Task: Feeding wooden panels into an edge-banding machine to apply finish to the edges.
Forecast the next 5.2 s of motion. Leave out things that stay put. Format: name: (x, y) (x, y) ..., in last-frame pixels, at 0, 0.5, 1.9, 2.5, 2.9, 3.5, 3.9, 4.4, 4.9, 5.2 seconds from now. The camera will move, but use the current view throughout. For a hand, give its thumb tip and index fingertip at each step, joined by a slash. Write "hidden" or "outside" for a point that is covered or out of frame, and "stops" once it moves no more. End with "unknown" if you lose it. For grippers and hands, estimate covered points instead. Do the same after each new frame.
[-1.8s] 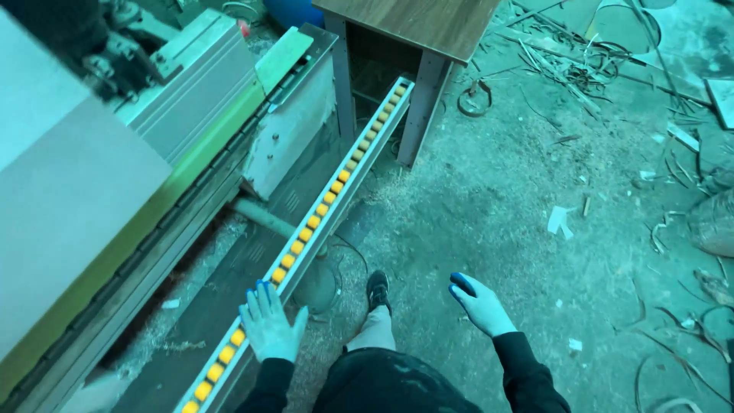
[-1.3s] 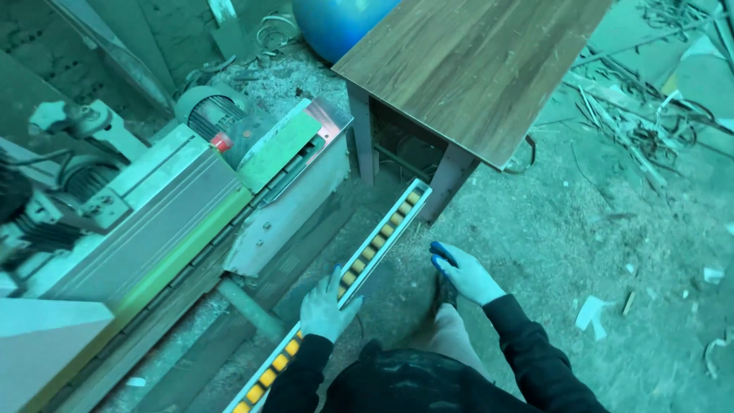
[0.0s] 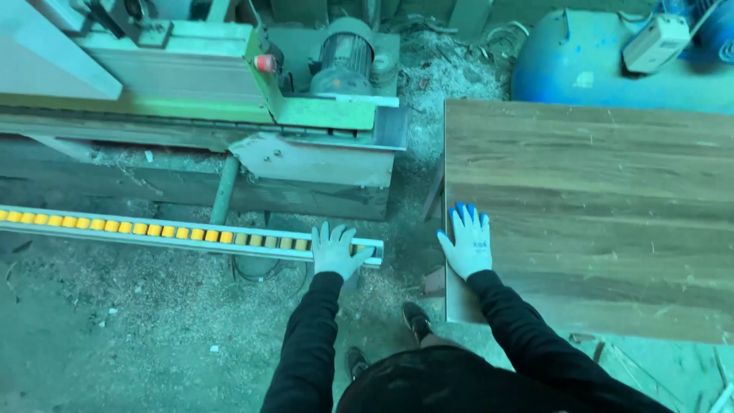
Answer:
left hand: (371, 250)/(353, 231) (374, 249)/(363, 233) outside outside outside outside outside outside outside outside
right hand: (437, 231)/(449, 209) (440, 171)/(443, 149) (401, 361)/(389, 306) outside outside outside outside outside outside outside

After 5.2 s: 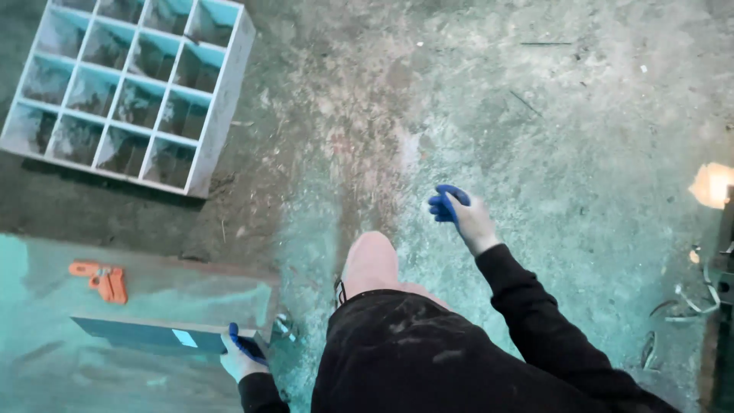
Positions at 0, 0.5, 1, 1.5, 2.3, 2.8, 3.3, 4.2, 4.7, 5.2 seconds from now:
smooth dark narrow panel with white label: (170, 336) (620, 11) outside outside outside outside outside outside hidden hidden
left hand: (226, 319)/(224, 333) (498, 50)/(511, 10) outside outside outside outside outside outside outside outside
right hand: (440, 192)/(436, 189) (627, 14)/(607, 28) outside outside outside outside outside outside outside outside

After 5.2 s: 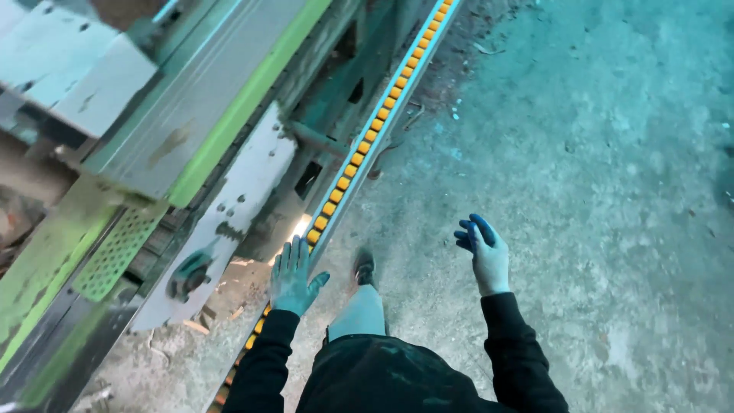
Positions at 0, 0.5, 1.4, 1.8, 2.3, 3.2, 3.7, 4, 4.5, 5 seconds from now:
left hand: (329, 271)/(305, 239) (411, 125)/(401, 92) outside outside outside outside outside outside outside outside
right hand: (472, 224)/(470, 214) (589, 99)/(578, 96) outside outside outside outside outside outside outside outside

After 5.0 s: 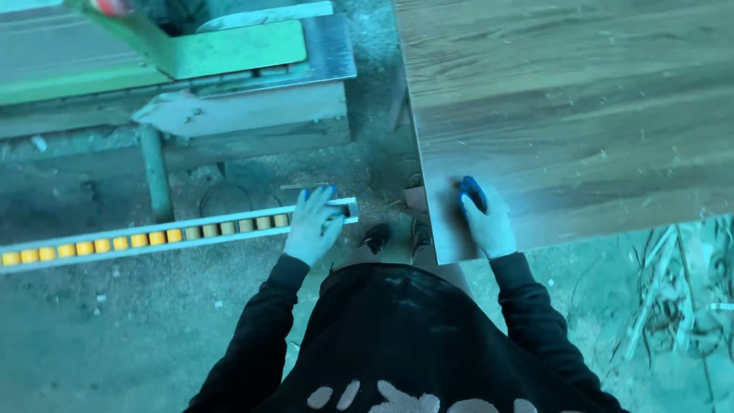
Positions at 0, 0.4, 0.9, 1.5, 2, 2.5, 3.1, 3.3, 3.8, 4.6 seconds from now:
left hand: (341, 219)/(336, 212) (306, 216)/(283, 201) (244, 205)/(234, 210) (237, 200)/(230, 196) (247, 192)/(236, 193) stops
right hand: (462, 195)/(466, 178) (448, 146)/(450, 117) (452, 138)/(453, 114) (454, 130)/(458, 108) (458, 129)/(463, 107) stops

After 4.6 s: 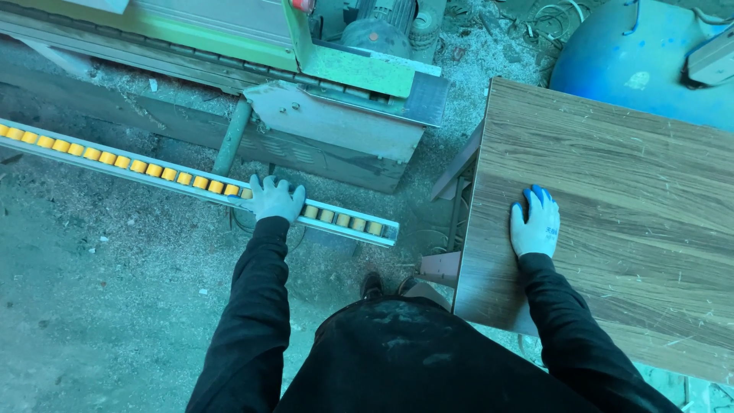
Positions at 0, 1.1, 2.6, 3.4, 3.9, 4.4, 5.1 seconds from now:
smooth dark narrow panel with white label: hidden (455, 91) (305, 409) outside outside outside outside
left hand: (301, 185)/(288, 187) (306, 190)/(294, 190) outside outside outside outside outside
right hand: (514, 204)/(525, 188) (484, 158)/(513, 128) outside/(411, 359) outside outside outside outside

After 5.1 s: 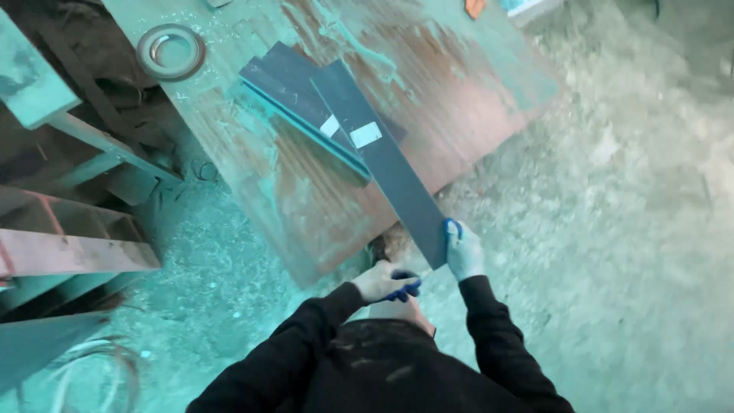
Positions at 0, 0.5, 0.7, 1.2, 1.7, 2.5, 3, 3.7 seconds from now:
scuffed dark narrow panel with white label: (310, 115) (310, 115) (310, 115) (322, 114) (320, 117) (323, 121) stops
smooth dark narrow panel with white label: (382, 164) (348, 111) (344, 111) (344, 100) stops
left hand: (422, 279)/(420, 283) (346, 182)/(340, 189) (349, 179)/(341, 188) (335, 131)/(301, 149) (342, 130)/(306, 132) (348, 126)/(312, 137) (351, 140)/(313, 141) (331, 147)/(305, 162)
right hand: (450, 225)/(451, 224) (414, 129)/(416, 133) (409, 130)/(411, 133) (388, 116)/(392, 105) (340, 101)/(342, 83) (340, 108)/(342, 86) (339, 109)/(342, 84) (359, 118)/(371, 93)

